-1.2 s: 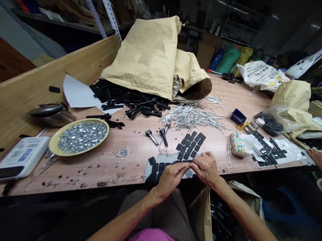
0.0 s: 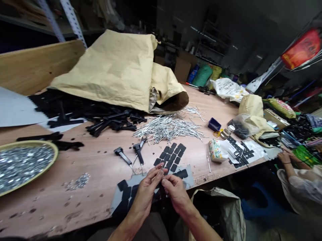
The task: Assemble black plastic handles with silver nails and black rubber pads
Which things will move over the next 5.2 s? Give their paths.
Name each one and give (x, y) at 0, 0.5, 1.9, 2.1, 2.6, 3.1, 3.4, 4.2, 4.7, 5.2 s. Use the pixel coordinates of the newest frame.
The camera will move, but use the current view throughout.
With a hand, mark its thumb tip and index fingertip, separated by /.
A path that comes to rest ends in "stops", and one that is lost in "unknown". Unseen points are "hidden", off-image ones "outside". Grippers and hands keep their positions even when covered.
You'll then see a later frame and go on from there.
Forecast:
black plastic handle with silver nail: (139, 154) (139, 154) (139, 154) (139, 154) (139, 147) (109, 162) (75, 180) (65, 188) (119, 172) (136, 175)
left hand: (165, 170)/(168, 170) (128, 184)/(129, 174) (127, 183)/(125, 172) (126, 183)/(124, 172) (144, 161)/(148, 161) (147, 152)/(152, 153) (80, 182)/(91, 176) (65, 188)/(84, 179) (118, 177)/(132, 171) (136, 178)/(145, 171)
right hand: (162, 179)/(161, 182) (192, 151)/(189, 154) (189, 151)/(187, 155) (186, 158)/(186, 163) (208, 187)/(204, 180) (175, 172)/(169, 169) (116, 165)/(112, 167) (103, 164)/(103, 167) (128, 167)/(138, 162) (144, 174)/(139, 172)

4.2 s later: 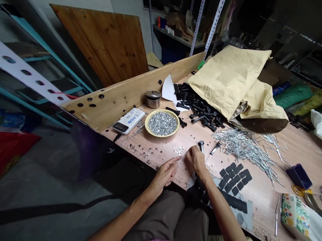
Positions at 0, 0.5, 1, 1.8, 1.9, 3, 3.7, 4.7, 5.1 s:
black plastic handle with silver nail: (178, 159) (209, 174) (221, 188) (227, 191) (228, 191) (236, 204) (237, 205) (242, 208) (240, 213)
left hand: (182, 162)/(181, 157) (210, 179)/(208, 175) (222, 193)/(217, 183) (223, 194)/(224, 187) (222, 193)/(224, 187) (229, 205)/(230, 204) (225, 205)/(232, 201) (232, 207)/(237, 206) (227, 207)/(233, 210)
right hand: (190, 152)/(188, 154) (213, 173)/(219, 173) (223, 191)/(223, 187) (231, 194)/(224, 191) (231, 192)/(227, 189) (238, 204)/(232, 203) (239, 202)/(233, 205) (242, 207)/(237, 205) (244, 216)/(236, 210)

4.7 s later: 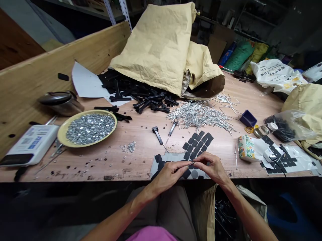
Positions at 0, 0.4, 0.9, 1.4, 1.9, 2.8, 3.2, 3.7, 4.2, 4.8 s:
black plastic handle with silver nail: (192, 164) (191, 169) (191, 164) (192, 165) (194, 163) hidden hidden (205, 154) (216, 154) hidden
black plastic handle with silver nail: (157, 135) (157, 135) (157, 135) (157, 135) (157, 135) (157, 135) (157, 135) (157, 135) (157, 135) (143, 138)
left hand: (187, 168)/(194, 164) (185, 170)/(193, 169) (186, 167)/(194, 164) (188, 169)/(195, 167) (190, 168)/(196, 166) (177, 155)/(176, 147) (153, 158)/(148, 150) (155, 157)/(150, 149) (154, 158)/(153, 149) (163, 141)/(166, 142)
right hand: (193, 163)/(193, 164) (194, 169)/(190, 168) (195, 165)/(191, 165) (195, 164)/(194, 167) (196, 160)/(194, 162) (217, 143)/(213, 146) (212, 149)/(210, 154) (209, 151)/(209, 156) (220, 156)/(217, 160) (187, 141)/(186, 143)

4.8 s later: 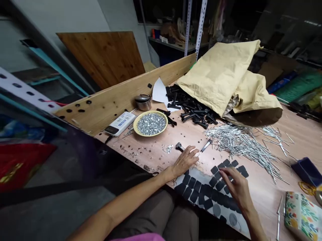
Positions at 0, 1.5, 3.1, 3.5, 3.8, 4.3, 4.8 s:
black plastic handle with silver nail: (181, 148) (166, 157) hidden (157, 174) (162, 179) (169, 177) (171, 182)
left hand: (196, 158)/(198, 160) (164, 158)/(171, 157) (160, 169)/(169, 164) (153, 179)/(168, 176) (157, 184)/(171, 184) (166, 181)/(172, 185) (170, 183)/(173, 189)
right hand: (222, 171)/(219, 171) (168, 154)/(178, 151) (159, 171)/(161, 166) (160, 173)/(160, 174) (166, 177)/(162, 178) (171, 178)/(171, 178) (171, 181)/(177, 188)

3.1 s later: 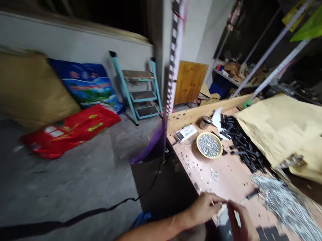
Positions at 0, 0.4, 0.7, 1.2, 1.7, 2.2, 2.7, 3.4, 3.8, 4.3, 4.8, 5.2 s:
black plastic handle with silver nail: hidden (232, 215) (239, 225) (238, 225) (240, 231) (244, 225) (235, 210) (243, 221) (247, 227) (254, 231) outside hidden
left hand: (222, 206)/(229, 203) (234, 222)/(232, 220) (240, 231)/(237, 232) (235, 226)/(236, 234) (237, 232)/(236, 239) (238, 226)/(244, 227) (241, 216)/(236, 212) (247, 227)/(240, 228) (246, 228)/(246, 234) (256, 234)/(251, 230) outside (247, 238)/(244, 222)
right hand: (228, 210)/(226, 203) (238, 218)/(230, 214) (245, 226)/(233, 221) (243, 228)/(234, 223) (247, 234)/outside (252, 220)/(243, 236) (239, 203)/(237, 210) (248, 221)/(239, 222) (253, 228)/(243, 225) (261, 234)/(249, 238) outside outside

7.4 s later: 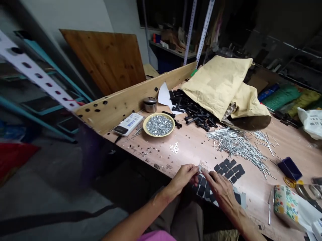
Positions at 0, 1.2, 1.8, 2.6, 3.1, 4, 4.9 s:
black plastic handle with silver nail: (198, 170) (168, 154) (181, 155) (191, 157) (189, 165) (189, 170) (199, 174)
left hand: (201, 167)/(199, 174) (169, 150)/(169, 151) (180, 155)/(182, 153) (188, 160)/(190, 158) (188, 168)/(190, 168) (187, 172)/(191, 172) (206, 178)/(204, 176)
right hand: (212, 178)/(200, 170) (180, 145)/(178, 146) (184, 148)/(187, 147) (192, 159)/(190, 156) (190, 163)/(187, 164) (191, 167)/(188, 171) (210, 173)/(205, 180)

